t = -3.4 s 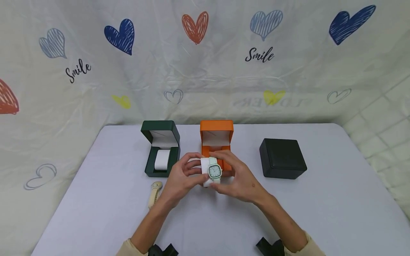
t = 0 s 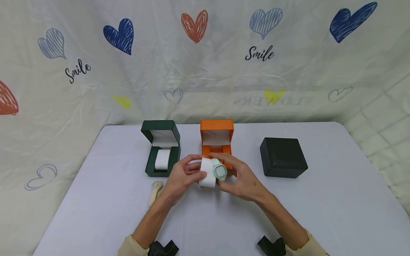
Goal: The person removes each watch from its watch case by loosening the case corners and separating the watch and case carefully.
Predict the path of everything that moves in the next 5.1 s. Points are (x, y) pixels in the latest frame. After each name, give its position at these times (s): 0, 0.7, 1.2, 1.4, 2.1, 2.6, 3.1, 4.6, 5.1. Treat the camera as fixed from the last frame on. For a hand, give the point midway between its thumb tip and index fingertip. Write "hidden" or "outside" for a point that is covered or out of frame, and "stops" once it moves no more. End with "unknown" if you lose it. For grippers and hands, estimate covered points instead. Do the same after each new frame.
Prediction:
mint green watch: (220, 171) (224, 162) (224, 164) (222, 168) (220, 175) (219, 178) (218, 182) (217, 189) (217, 192)
white watch pillow: (208, 173) (206, 170) (205, 176) (205, 178) (202, 189) (205, 193) (205, 196) (206, 200) (207, 201)
left hand: (211, 166) (208, 161) (209, 166) (211, 168) (221, 178) (224, 182) (224, 185) (223, 192) (223, 194)
right hand: (219, 168) (225, 156) (227, 160) (225, 164) (223, 169) (224, 174) (225, 179) (225, 186) (225, 189)

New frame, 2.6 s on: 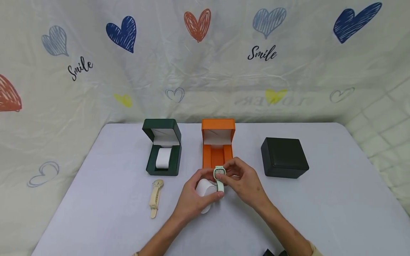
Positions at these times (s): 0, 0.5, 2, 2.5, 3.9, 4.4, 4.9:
mint green watch: (220, 177) (219, 182) (218, 189) (218, 191) stops
white watch pillow: (206, 192) (206, 195) (206, 200) (207, 200) (205, 197) (202, 184) (208, 177)
left hand: (225, 181) (225, 184) (223, 192) (223, 194) (210, 178) (205, 171) (212, 165)
right hand: (225, 174) (226, 178) (225, 186) (226, 189) (228, 186) (223, 179) (221, 176)

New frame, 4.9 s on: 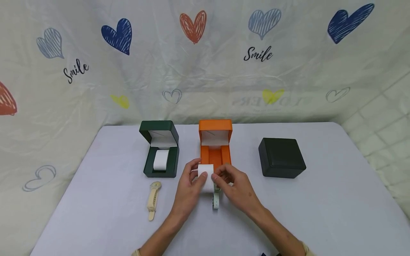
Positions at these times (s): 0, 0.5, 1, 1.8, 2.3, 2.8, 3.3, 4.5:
white watch pillow: (206, 178) (210, 175) (213, 165) (213, 160) stops
left hand: (209, 166) (211, 164) (213, 163) (214, 160) (215, 158) stops
right hand: (218, 177) (221, 175) (224, 167) (224, 160) stops

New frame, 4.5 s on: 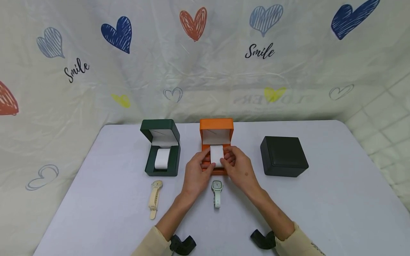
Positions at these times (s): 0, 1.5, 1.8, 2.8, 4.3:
left hand: (218, 157) (219, 159) (219, 157) (244, 161) (263, 166)
right hand: (227, 156) (229, 158) (235, 154) (278, 147) (295, 154)

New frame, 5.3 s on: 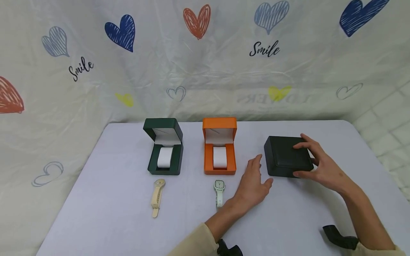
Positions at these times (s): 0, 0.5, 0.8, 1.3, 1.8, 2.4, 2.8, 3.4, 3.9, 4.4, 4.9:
left hand: (273, 167) (277, 165) (279, 164) (282, 163) (282, 159) (282, 159) (283, 158) (283, 158) (282, 158) (286, 166) (287, 172)
right hand: (300, 161) (301, 160) (302, 157) (307, 155) (307, 154) (309, 152) (309, 150) (310, 145) (311, 138) (312, 138) (313, 131)

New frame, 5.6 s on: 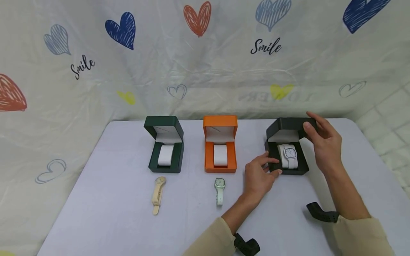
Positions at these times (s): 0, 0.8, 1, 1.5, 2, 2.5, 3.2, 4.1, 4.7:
right hand: (313, 120) (310, 114) (311, 114) (317, 120) (320, 132) (303, 144) (297, 149) (295, 154) (296, 155)

